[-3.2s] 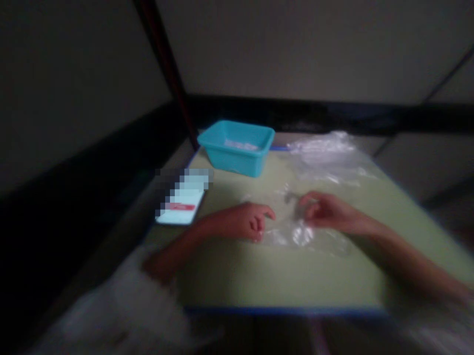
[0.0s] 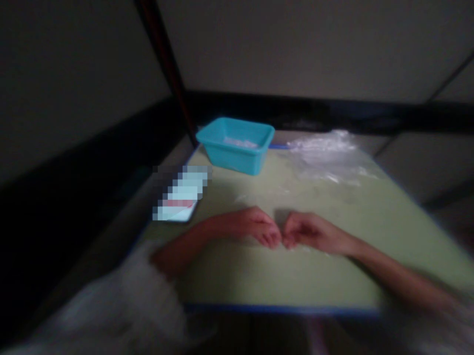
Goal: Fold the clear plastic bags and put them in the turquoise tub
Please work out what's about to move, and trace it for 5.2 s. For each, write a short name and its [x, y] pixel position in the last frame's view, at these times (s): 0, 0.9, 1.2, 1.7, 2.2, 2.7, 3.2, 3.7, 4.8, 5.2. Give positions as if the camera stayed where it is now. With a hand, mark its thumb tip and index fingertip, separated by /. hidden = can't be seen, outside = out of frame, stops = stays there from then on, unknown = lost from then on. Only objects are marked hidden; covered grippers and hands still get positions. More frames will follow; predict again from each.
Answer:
clear plastic bag: [287, 226] [282, 226] [281, 226] [280, 226] [281, 227] [292, 226] [294, 228] [298, 231] [295, 233] [295, 234]
left hand: [283, 234]/[281, 245] [263, 228]/[260, 249] [267, 228]/[267, 247] [265, 233]/[260, 254] [255, 233]/[241, 256] [291, 254]/[304, 229] [292, 259]/[305, 234] [290, 244]/[299, 219] [275, 220]/[282, 198] [275, 221]/[283, 199]
right hand: [288, 240]/[291, 239] [295, 232]/[296, 233] [291, 247]/[290, 245] [288, 252]/[287, 253] [297, 250]/[298, 250] [310, 190]/[311, 197] [314, 188]/[315, 194] [310, 194]/[302, 192] [304, 206]/[294, 201] [300, 215]/[289, 204]

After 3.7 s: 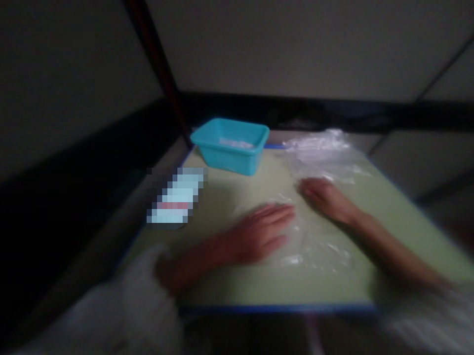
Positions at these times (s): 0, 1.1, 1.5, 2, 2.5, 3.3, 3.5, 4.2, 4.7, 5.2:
clear plastic bag: [295, 231] [292, 232] [292, 234] [292, 234] [292, 233] [292, 235] [292, 235] [292, 236] [293, 238] [293, 240]
left hand: [287, 244]/[295, 219] [272, 220]/[279, 198] [272, 221]/[280, 199] [272, 221]/[279, 201] [273, 221]/[279, 201] [273, 222]/[282, 204] [276, 223]/[286, 210] [277, 226]/[284, 213] [278, 229]/[286, 212] [276, 226]/[287, 211]
right hand: [306, 193]/[298, 192] [300, 206]/[291, 201] [296, 214]/[286, 204] [304, 206]/[294, 203] [302, 208]/[290, 199] [305, 213]/[292, 217] [305, 211]/[291, 213] [305, 211]/[295, 212] [303, 214]/[292, 213] [316, 205]/[304, 208]

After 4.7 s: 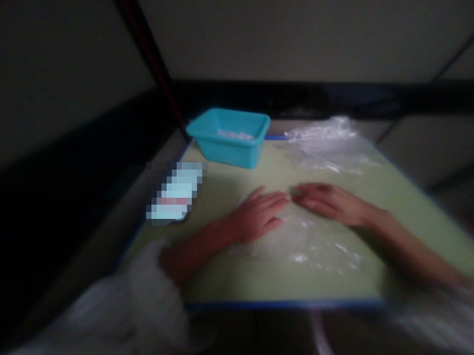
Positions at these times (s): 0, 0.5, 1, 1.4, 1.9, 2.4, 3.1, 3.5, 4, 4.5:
clear plastic bag: [296, 232] [296, 234] [295, 232] [292, 240] [304, 256] [300, 250] [293, 237] stops
left hand: [281, 222]/[289, 205] [279, 220]/[290, 204] [279, 224]/[286, 222] [285, 239]/[286, 240] [301, 282]/[298, 270] [264, 196]/[270, 195] [258, 194]/[264, 183] [270, 213]/[272, 191] [280, 224]/[284, 195] [285, 241]/[286, 206]
right hand: [306, 207]/[295, 206] [320, 198]/[308, 201] [313, 204]/[302, 205] [300, 214]/[288, 200] [296, 235]/[276, 212] [319, 192]/[302, 188] [306, 201]/[292, 185] [298, 216]/[284, 189] [301, 210]/[289, 183] [301, 209]/[290, 181]

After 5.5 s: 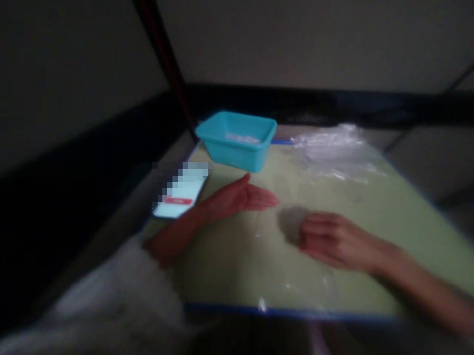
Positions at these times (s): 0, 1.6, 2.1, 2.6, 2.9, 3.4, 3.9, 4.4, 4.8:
clear plastic bag: [290, 241] [291, 234] [294, 214] [294, 216] [296, 216] [295, 212] [290, 207] stops
left hand: [253, 173]/[276, 199] [260, 193]/[280, 217] [274, 242]/[282, 228] [273, 224]/[276, 231] [270, 222]/[274, 229] [270, 221]/[275, 227] [266, 202]/[268, 210] [266, 217]/[274, 206] [268, 220]/[274, 204]
right hand: [302, 251]/[307, 251] [324, 278]/[321, 288] [321, 235]/[323, 233] [346, 272]/[311, 214] [318, 250]/[297, 225] [315, 239]/[293, 230] [306, 208]/[297, 218] [306, 201]/[297, 204] [307, 202]/[297, 202]

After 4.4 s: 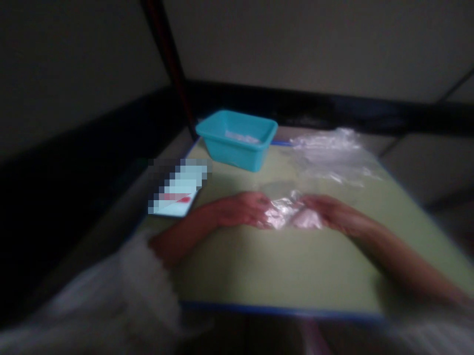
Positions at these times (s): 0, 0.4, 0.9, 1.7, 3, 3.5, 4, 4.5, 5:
left hand: [264, 217]/[272, 207] [266, 220]/[272, 205] [262, 220]/[270, 202] [264, 194]/[259, 174] [277, 213]/[282, 196] [281, 234]/[286, 206] unknown
right hand: [304, 203]/[295, 205] [305, 204]/[295, 204] [310, 201]/[303, 190] [316, 195]/[317, 178] [319, 205]/[321, 197] [315, 216]/[316, 201] [315, 218]/[313, 202] [309, 229]/[297, 202] unknown

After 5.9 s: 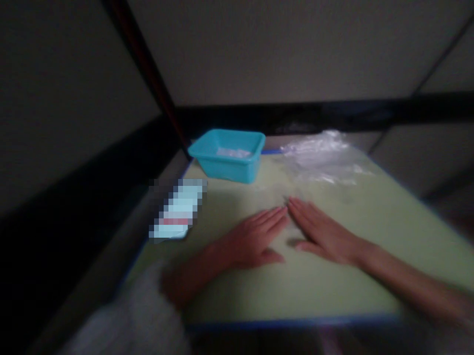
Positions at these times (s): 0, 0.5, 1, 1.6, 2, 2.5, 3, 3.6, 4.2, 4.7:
left hand: [287, 266]/[289, 220] [285, 266]/[294, 228] [264, 216]/[264, 195] [264, 218]/[262, 195] [282, 229]/[277, 204] [280, 231]/[277, 203] [267, 236]/[271, 222] [268, 236]/[269, 224] stops
right hand: [295, 249]/[289, 205] [297, 232]/[294, 199] [297, 228]/[294, 196] [298, 230]/[294, 197] [289, 230]/[285, 200] [293, 234]/[287, 200] [316, 236]/[319, 240] [316, 227]/[315, 235] [319, 225]/[320, 231] [319, 227]/[316, 233]

